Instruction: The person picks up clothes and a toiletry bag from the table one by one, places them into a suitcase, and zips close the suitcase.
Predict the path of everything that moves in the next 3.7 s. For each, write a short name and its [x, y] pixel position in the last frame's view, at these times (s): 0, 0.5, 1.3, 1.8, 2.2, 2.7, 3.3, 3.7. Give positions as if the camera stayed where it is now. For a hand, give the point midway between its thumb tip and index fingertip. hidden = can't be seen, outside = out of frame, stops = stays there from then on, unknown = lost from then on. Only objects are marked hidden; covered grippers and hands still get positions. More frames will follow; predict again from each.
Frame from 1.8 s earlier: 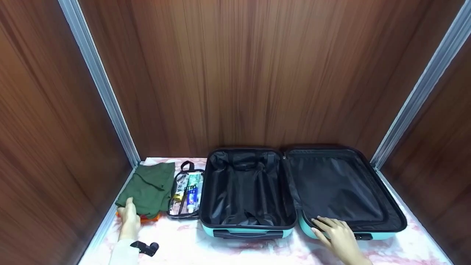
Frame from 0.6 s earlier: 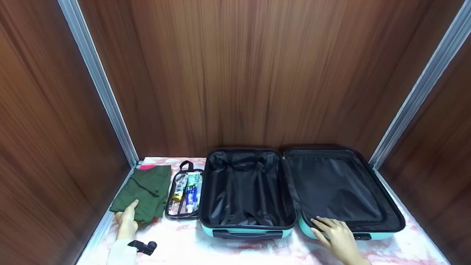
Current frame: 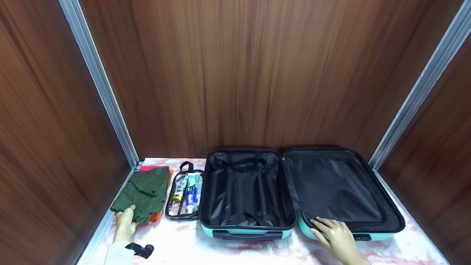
dark green folded garment: [144, 193] [145, 192] [143, 188] [144, 185] [145, 182] [146, 180] [148, 178] [152, 173]
left hand: [138, 202] [136, 203] [134, 196] [137, 190] [139, 185] [141, 180] [145, 174] [147, 168]

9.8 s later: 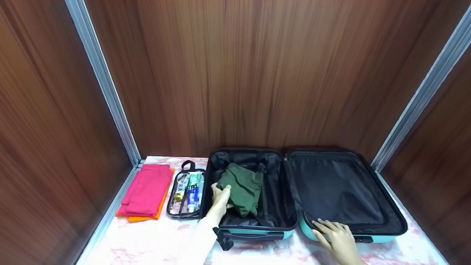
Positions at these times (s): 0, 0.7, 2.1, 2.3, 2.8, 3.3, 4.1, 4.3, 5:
left hand: [227, 182] [233, 194] [248, 194] [250, 203] [257, 203] [252, 201] [246, 197] [244, 195] [239, 190]

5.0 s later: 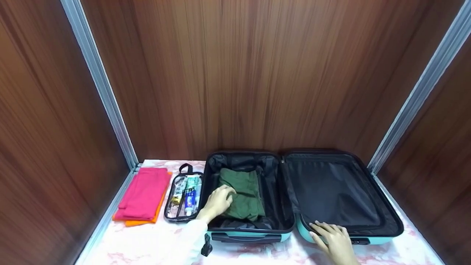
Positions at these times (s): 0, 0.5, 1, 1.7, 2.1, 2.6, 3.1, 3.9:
left hand: [237, 192] [232, 189] [226, 185] [211, 183] [202, 184] [193, 190] [187, 193] [169, 196]

